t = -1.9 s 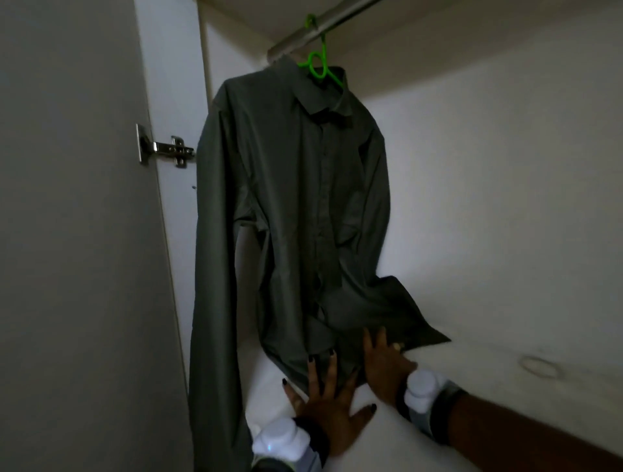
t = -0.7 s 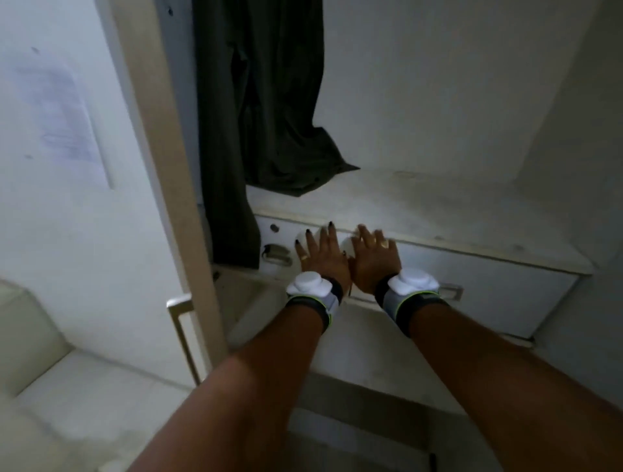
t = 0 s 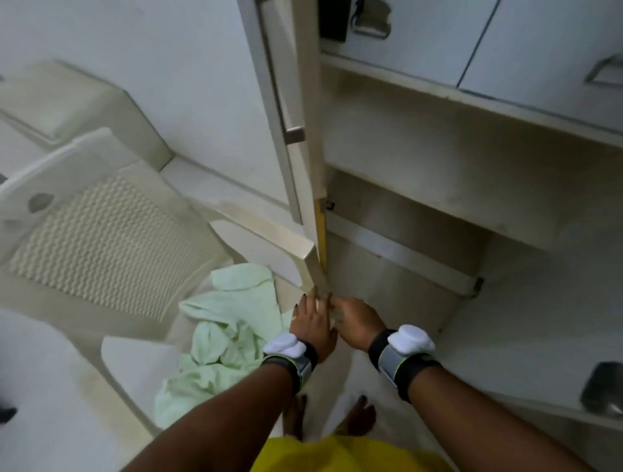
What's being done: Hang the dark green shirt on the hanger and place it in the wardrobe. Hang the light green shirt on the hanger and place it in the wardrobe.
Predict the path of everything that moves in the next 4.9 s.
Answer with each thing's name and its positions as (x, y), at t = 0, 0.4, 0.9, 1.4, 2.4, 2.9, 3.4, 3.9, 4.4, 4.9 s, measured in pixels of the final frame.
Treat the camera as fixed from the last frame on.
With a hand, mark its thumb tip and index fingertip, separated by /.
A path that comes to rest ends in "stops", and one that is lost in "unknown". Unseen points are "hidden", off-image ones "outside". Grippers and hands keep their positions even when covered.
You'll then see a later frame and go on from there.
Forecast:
light green shirt: (224, 341) (224, 341) (232, 344) (317, 358) hidden hidden hidden hidden hidden hidden
left hand: (335, 327)/(326, 292) (272, 371)/(252, 350) (253, 341)/(257, 321) (325, 295)/(335, 300) unknown
right hand: (337, 318)/(328, 305) (283, 341)/(274, 330) (256, 358)/(252, 310) (348, 358)/(346, 341) unknown

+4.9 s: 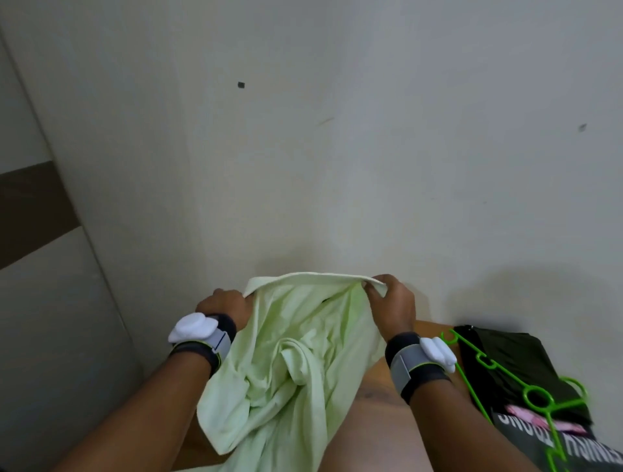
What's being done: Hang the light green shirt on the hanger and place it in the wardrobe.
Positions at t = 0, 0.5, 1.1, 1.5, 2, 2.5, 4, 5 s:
light green shirt: (290, 365) (312, 337) (320, 333) (355, 340) (305, 449) (304, 378) (318, 402) (302, 411)
green plastic hanger: (518, 409) (518, 409) (518, 409) (518, 409) (518, 409) (518, 409) (518, 409) (378, 326)
left hand: (252, 286)/(239, 306) (287, 235)/(300, 247) (337, 297)/(351, 228) (324, 261)/(320, 188) (267, 379)/(242, 376) (300, 327)/(264, 287) outside (337, 398)/(328, 382)
right hand: (367, 282)/(371, 285) (412, 241)/(410, 253) (468, 260)/(431, 266) (504, 220)/(505, 209) (362, 409)/(369, 407) (354, 324)/(358, 325) (401, 340)/(409, 336) (334, 307)/(325, 309)

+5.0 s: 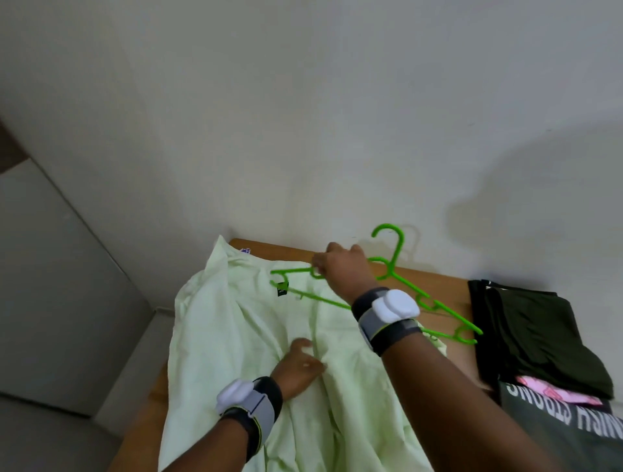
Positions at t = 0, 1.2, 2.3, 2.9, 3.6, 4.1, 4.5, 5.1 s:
light green shirt: (287, 375) (292, 359) (284, 363) (280, 361) (286, 354) (294, 358) (310, 373) (313, 398)
green plastic hanger: (378, 292) (301, 287) (261, 299) (270, 281) (273, 270) (291, 280) (340, 297) (343, 314)
left hand: (326, 363)/(317, 344) (279, 329)/(276, 328) (221, 293)/(202, 296) (213, 275)/(201, 273) (231, 278)/(217, 271) (261, 268)/(244, 275) (319, 340)/(293, 318) (309, 380)/(302, 351)
right hand: (326, 266)/(317, 266) (323, 283)/(333, 304) (343, 271)/(344, 277) (349, 304)/(355, 296) (282, 372)/(303, 370) (358, 279)/(358, 295) (385, 303)/(403, 326) (346, 399)/(334, 356)

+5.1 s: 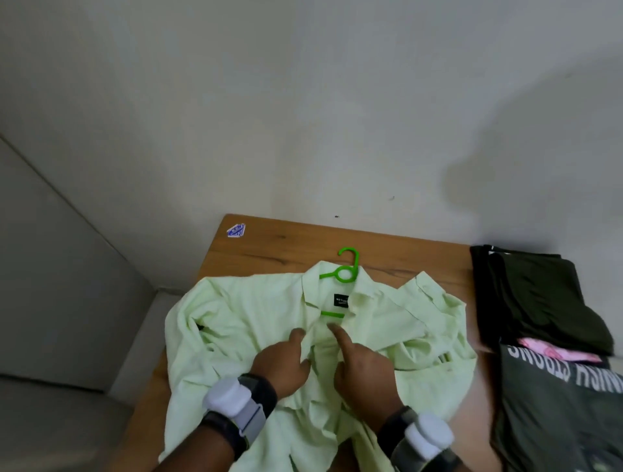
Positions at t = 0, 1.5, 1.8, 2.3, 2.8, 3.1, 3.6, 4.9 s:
light green shirt: (316, 370) (318, 355) (317, 359) (318, 353) (318, 350) (319, 349) (319, 345) (320, 344)
left hand: (311, 353)/(303, 325) (330, 306)/(333, 286) (333, 311)/(329, 307) (327, 310)/(325, 309) (321, 314)/(326, 316) (329, 311)/(331, 313) (329, 312)/(331, 315) (324, 309)/(327, 314)
right hand: (349, 370)/(335, 329) (349, 316)/(349, 312) (348, 322)/(351, 337) (346, 317)/(346, 323) (333, 316)/(327, 316) (336, 315)/(332, 316) (332, 320)/(329, 317) (332, 313)/(330, 318)

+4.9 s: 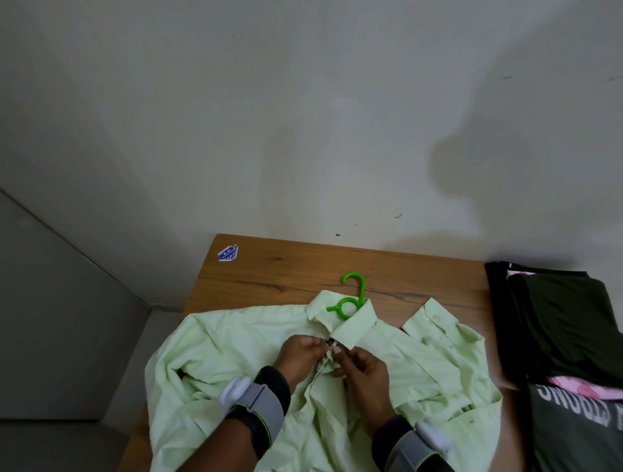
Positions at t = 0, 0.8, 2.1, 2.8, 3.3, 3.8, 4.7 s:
light green shirt: (323, 389) (325, 379) (326, 379) (326, 379) (327, 381) (325, 389) (307, 440)
left hand: (327, 346)/(329, 353) (341, 333)/(334, 344) (336, 334)/(334, 348) (334, 327)/(338, 334) (334, 324)/(336, 336) (320, 341)/(326, 322) (331, 443)/(309, 412)
right hand: (336, 351)/(333, 358) (335, 349)/(337, 343) (328, 345)/(332, 352) (340, 344)/(338, 335) (335, 333)/(334, 336) (331, 347)/(347, 347) (333, 445)/(344, 435)

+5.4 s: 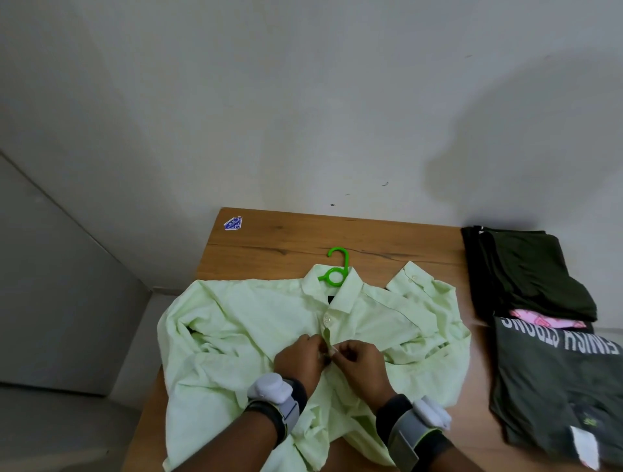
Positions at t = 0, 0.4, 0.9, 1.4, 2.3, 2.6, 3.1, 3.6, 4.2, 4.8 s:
light green shirt: (311, 360) (309, 364) (308, 365) (308, 366) (311, 364) (310, 362) (316, 314) (308, 321) (304, 326) (309, 330)
green plastic hanger: (334, 281) (334, 281) (334, 281) (334, 281) (334, 281) (334, 281) (338, 241) (341, 247) stops
left hand: (330, 348)/(325, 345) (324, 374)/(324, 369) (312, 371)/(305, 360) (326, 363)/(308, 348) (317, 334)/(320, 327) (297, 350)/(293, 337) (321, 310)/(305, 299) (295, 408)/(307, 382) (326, 378)/(332, 341) (327, 335)/(323, 324)
right hand: (330, 352)/(329, 359) (324, 361)/(323, 367) (326, 367)/(324, 375) (321, 371)/(323, 368) (339, 342)/(334, 348) (361, 384)/(356, 344) (366, 329)/(364, 313) (374, 354)/(380, 341) (365, 378)/(367, 365) (332, 354)/(343, 357)

